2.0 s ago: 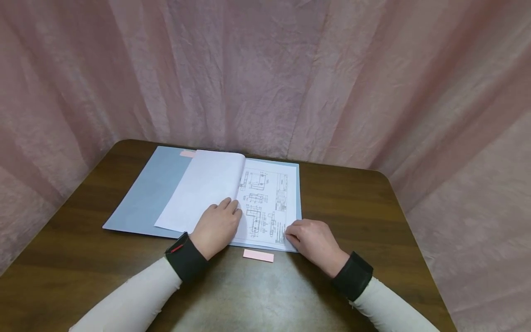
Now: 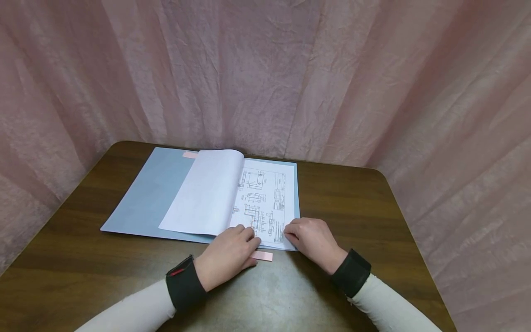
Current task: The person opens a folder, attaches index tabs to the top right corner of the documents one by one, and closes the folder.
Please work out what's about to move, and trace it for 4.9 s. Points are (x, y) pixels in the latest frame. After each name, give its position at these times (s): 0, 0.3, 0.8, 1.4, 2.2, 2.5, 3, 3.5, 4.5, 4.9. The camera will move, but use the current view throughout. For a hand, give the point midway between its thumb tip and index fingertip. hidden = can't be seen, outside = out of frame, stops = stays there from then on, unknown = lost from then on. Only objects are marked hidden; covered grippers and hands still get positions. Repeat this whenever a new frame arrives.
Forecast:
pink sticky tab pad: (261, 255) (261, 255) (261, 255) (261, 256) (263, 255) (264, 244) (269, 221) stops
left hand: (255, 253) (254, 256) (252, 257) (252, 255) (253, 253) (256, 244) (262, 224) (263, 220) stops
right hand: (282, 236) (282, 236) (282, 236) (282, 236) (282, 236) (281, 236) (281, 235) (280, 220) (269, 220) (269, 222)

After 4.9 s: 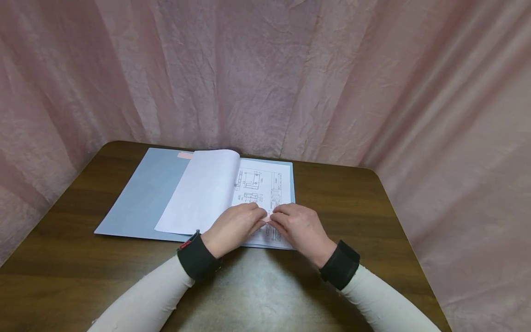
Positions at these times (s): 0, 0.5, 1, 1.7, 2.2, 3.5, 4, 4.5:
pink sticky tab pad: (266, 220) (267, 223) (266, 231) (266, 231) (263, 235) (265, 255) (264, 256) (260, 255)
pink index tab: hidden hidden (270, 217) (275, 216) (281, 216) stops
left hand: (264, 222) (265, 225) (265, 230) (265, 229) (259, 236) (256, 254) (257, 253) (256, 240)
right hand: (267, 222) (267, 223) (272, 217) (279, 219) (283, 220) stops

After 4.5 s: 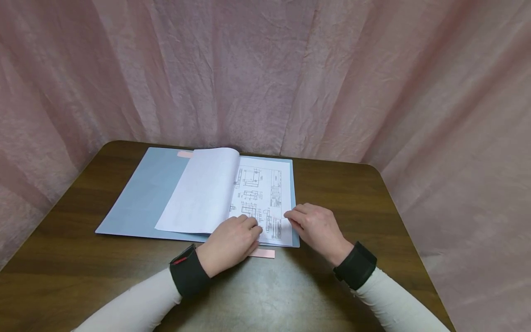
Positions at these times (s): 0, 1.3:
pink index tab: (281, 216) (287, 201)
left hand: (257, 238) (250, 229)
right hand: (284, 220) (290, 202)

